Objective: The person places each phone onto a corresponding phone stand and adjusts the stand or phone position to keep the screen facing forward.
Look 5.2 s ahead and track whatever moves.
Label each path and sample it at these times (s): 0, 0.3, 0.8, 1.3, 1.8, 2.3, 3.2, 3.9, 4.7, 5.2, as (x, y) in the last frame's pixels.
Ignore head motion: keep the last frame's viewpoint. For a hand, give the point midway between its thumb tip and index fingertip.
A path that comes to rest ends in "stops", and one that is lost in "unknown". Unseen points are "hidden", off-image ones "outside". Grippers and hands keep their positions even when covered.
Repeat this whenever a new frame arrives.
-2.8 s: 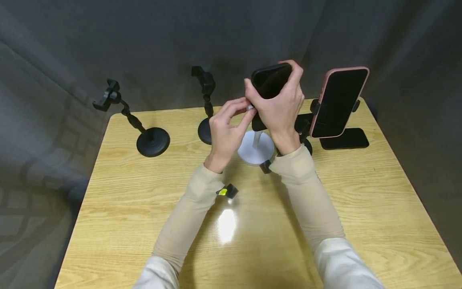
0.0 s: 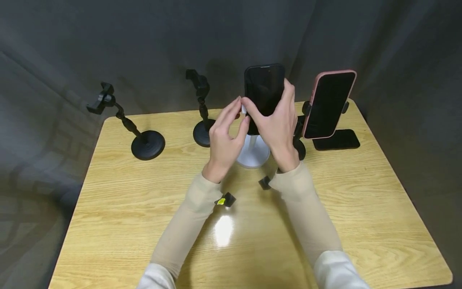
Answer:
left hand: (247, 107) (246, 118) (244, 133) (238, 142) (231, 149) (226, 154) (215, 163) (207, 157) (203, 139) (206, 136)
right hand: (264, 86) (269, 102) (271, 117) (266, 129) (261, 142) (258, 151) (254, 162) (253, 171) (253, 173) (252, 174)

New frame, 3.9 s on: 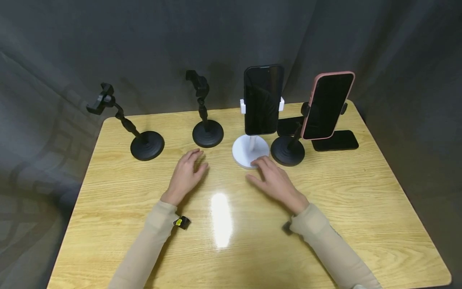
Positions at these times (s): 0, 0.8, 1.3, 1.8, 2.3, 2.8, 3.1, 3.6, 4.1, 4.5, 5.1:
black phone stand with round base: (203, 112) (203, 112) (203, 112) (204, 117) (204, 126) (206, 134) stops
left hand: (206, 158) (202, 140) (205, 137) (206, 143) (210, 155) (208, 162) (209, 164) (210, 164) (212, 165) stops
right hand: (253, 171) (252, 174) (251, 175) (246, 175) (234, 176) (225, 174) (222, 174) (222, 172) (223, 169) unknown

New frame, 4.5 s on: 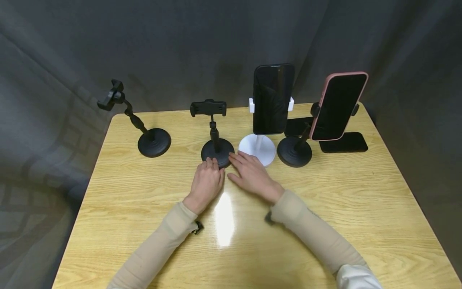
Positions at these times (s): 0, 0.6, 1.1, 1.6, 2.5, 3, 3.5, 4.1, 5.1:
black smartphone: (344, 143) (344, 143) (344, 143) (344, 143) (344, 143) (344, 143) (344, 143) (344, 142) (341, 152)
left hand: (220, 164) (220, 164) (219, 166) (219, 171) (218, 177) (217, 178) (217, 180) (220, 180) (221, 183)

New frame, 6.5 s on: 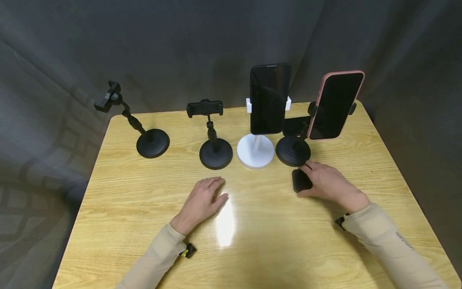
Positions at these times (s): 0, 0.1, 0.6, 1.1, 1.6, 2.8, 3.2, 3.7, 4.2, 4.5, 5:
black smartphone: (316, 180) (312, 182) (288, 188) (273, 186) (262, 185) (242, 173) (243, 175) (244, 178) (242, 181) (240, 179) (236, 180)
left hand: (227, 189) (228, 189) (230, 190) (232, 190) (237, 190) (240, 195) (240, 190) (236, 185) (237, 187) (235, 185) (232, 184)
right hand: (303, 182) (298, 184) (276, 191) (261, 189) (251, 187) (255, 159) (257, 157) (259, 156) (257, 157) (255, 156) (250, 152)

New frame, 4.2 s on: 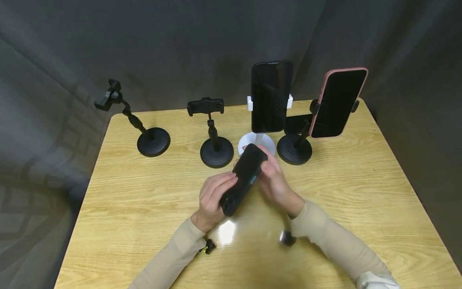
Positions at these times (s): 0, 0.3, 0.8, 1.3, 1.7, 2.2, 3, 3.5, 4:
black smartphone: (243, 180) (241, 178) (237, 180) (237, 186) (237, 187) (231, 187) (229, 178) (229, 176) (233, 174)
left hand: (238, 186) (236, 184) (233, 183) (238, 189) (239, 189) (236, 185) (232, 176) (234, 173) (236, 173)
right hand: (258, 156) (256, 155) (252, 151) (249, 153) (245, 158) (245, 159) (234, 172) (230, 172) (229, 169)

